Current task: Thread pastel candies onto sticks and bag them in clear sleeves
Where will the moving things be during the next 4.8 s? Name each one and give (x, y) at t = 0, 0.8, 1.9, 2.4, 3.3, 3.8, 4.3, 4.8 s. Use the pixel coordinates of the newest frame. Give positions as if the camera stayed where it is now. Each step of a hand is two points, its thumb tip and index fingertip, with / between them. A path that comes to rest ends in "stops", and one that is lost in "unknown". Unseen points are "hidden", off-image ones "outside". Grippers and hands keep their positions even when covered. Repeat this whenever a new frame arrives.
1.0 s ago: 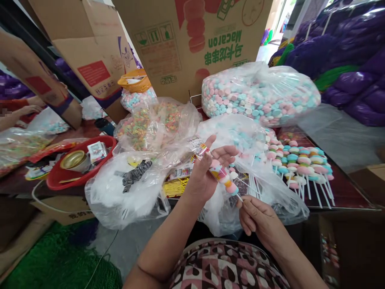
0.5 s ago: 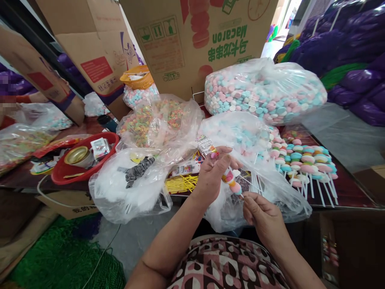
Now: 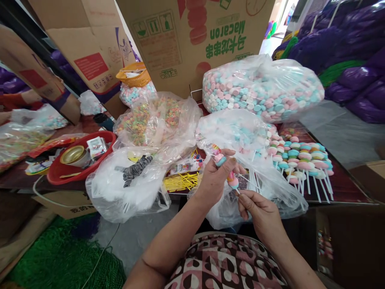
pastel candy skewer with blue bottom candy: (227, 170) (222, 173) (214, 167) (217, 164) (230, 158) (223, 160) (216, 162) (242, 175)
clear printed candy sleeve: (215, 154) (204, 154) (202, 155) (213, 156) (228, 154) (223, 157) (216, 162) (245, 174)
left hand: (235, 156)/(233, 152) (215, 147)/(219, 147) (214, 149)/(218, 151) (227, 160)/(233, 164) (230, 171)/(232, 172) (236, 169)/(236, 176) (228, 178)/(231, 190) (234, 187)/(233, 188)
right hand: (239, 194)/(236, 196) (240, 193)/(237, 193) (234, 193)/(229, 191) (230, 190)/(227, 194) (235, 188)/(231, 191) (232, 193)/(230, 200) (250, 188)/(243, 186) (229, 177)/(233, 177)

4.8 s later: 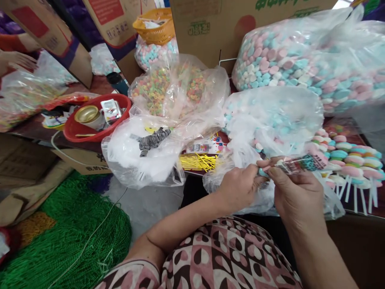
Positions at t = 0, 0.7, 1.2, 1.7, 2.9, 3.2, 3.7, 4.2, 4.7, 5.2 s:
pastel candy skewer with blue bottom candy: (285, 166) (208, 136) (177, 135) (196, 137) (236, 145) (247, 152) (246, 140) (240, 141) (234, 138) (243, 135)
clear printed candy sleeve: (290, 165) (208, 135) (176, 134) (197, 135) (237, 144) (248, 151) (247, 139) (240, 140) (234, 137) (245, 133)
gold twist tie: hidden hidden hidden (221, 147) (229, 161) (232, 168) (235, 156) (232, 154) (231, 150) (233, 148)
left hand: (268, 177)/(264, 177) (206, 152)/(210, 159) (183, 145)/(186, 154) (199, 149)/(202, 158) (226, 154)/(226, 169) (232, 163)/(226, 178) (235, 153)/(230, 165) (232, 150)/(231, 161) (229, 148)/(230, 156) (231, 148)/(232, 155)
right hand: (270, 166)/(272, 166) (218, 154)/(214, 154) (207, 159)/(206, 162) (216, 150)/(214, 151) (228, 159)/(230, 164) (233, 167)/(228, 163) (238, 156)/(236, 160) (237, 158)/(232, 152) (235, 150)/(232, 151) (234, 150)/(241, 159)

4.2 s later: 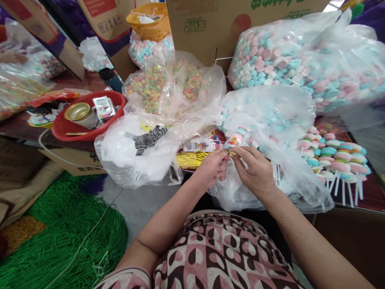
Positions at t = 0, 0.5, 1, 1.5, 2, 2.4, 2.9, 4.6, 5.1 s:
pastel candy skewer with blue bottom candy: (236, 139) (231, 136) (240, 133) (225, 155) (218, 180) (239, 142) (227, 154) hidden hidden
clear printed candy sleeve: (237, 138) (231, 135) (241, 131) (226, 154) (218, 182) (239, 140) (228, 152) hidden hidden
gold twist tie: (229, 152) (228, 148) (230, 146) (215, 170) (222, 161) (229, 170) (226, 145) hidden hidden
left hand: (229, 148)/(228, 158) (226, 146)/(227, 154) (228, 146)/(230, 153) (211, 138)/(219, 148) (234, 248)/(258, 268) unknown
right hand: (234, 156)/(229, 150) (232, 148)/(229, 149) (231, 148)/(238, 156) (218, 169)/(222, 174) (227, 166)/(225, 168) (240, 171)/(234, 177) (236, 153)/(229, 158) unknown

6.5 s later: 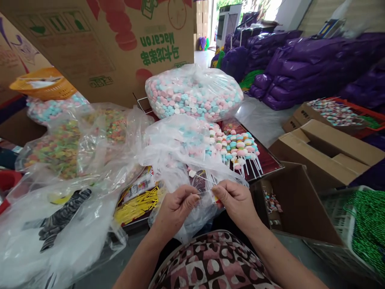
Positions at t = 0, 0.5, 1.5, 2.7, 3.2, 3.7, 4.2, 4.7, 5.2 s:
clear printed candy sleeve: (205, 195) (206, 191) (181, 185) (180, 199) (177, 189) (156, 169) (154, 179) (140, 188) (146, 179)
pastel candy skewer with pink ends: hidden hidden (235, 159) (214, 194) (206, 193) (193, 191) (183, 199) (181, 201) (178, 198)
left hand: (197, 194)/(197, 199) (197, 194)/(199, 200) (172, 187)/(174, 187) (176, 197)/(181, 198) (175, 190)/(178, 186) (155, 177)/(146, 155) (178, 199)/(176, 176) (150, 187)/(163, 183) (167, 191)/(175, 183)
right hand: (212, 185)/(217, 200) (220, 180)/(215, 186) (245, 164)/(244, 164) (239, 195)/(235, 194) (223, 205)/(221, 202) (206, 206)/(203, 204) (197, 210)/(194, 213) (197, 212)/(194, 215) (195, 209)/(194, 211)

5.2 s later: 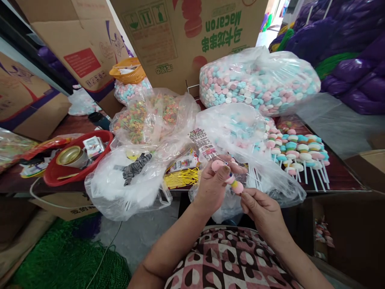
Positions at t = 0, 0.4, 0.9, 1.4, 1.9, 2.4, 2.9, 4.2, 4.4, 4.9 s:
clear printed candy sleeve: (207, 151) (202, 150) (204, 155) (201, 158) (200, 157) (202, 163) (202, 166) (202, 158) (203, 157) (207, 159)
left hand: (228, 164)/(231, 161) (215, 158)/(224, 146) (236, 172)/(243, 181) (208, 151)/(216, 154) (216, 158)/(219, 155) (205, 155)/(215, 155) (206, 160)/(216, 158) (228, 173)/(235, 174) (213, 168)/(219, 154) (230, 169)/(234, 170)
right hand: (241, 192)/(235, 195) (241, 191)/(234, 191) (242, 188)/(236, 194) (239, 192)/(235, 191) (239, 192)/(234, 192) (244, 192)/(241, 187) (247, 192)/(243, 194) (241, 194)/(236, 192) (242, 192)/(237, 190) (242, 192)/(237, 194)

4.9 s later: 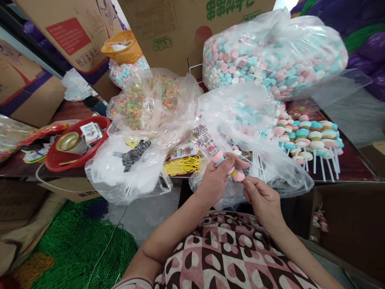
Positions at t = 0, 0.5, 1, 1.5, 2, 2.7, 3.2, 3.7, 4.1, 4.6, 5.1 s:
clear printed candy sleeve: (208, 145) (213, 150) (209, 140) (209, 145) (207, 150) (195, 140) (218, 157) (218, 161) (209, 153) stops
pastel candy skewer with pink ends: (229, 166) (231, 166) (230, 164) (234, 167) (236, 167) (245, 160) (257, 127) (268, 140) (234, 132) (240, 161) (241, 166)
left hand: (233, 156)/(237, 158) (216, 146)/(222, 146) (230, 157)/(233, 153) (204, 139)/(209, 140) (205, 145)/(203, 150) (194, 139)/(190, 139) (221, 156)/(219, 153) (211, 150)/(211, 160) (198, 143)/(201, 154) (194, 140)/(199, 149) (204, 142)/(205, 153)
right hand: (244, 181)/(238, 182) (247, 180)/(240, 184) (243, 180)/(238, 184) (248, 185)/(244, 183) (249, 182)/(246, 180) (260, 177)/(255, 175) (236, 156)/(238, 147) (237, 157)/(238, 161) (239, 155)/(236, 151) (263, 185)/(259, 176) (275, 183)/(270, 182)

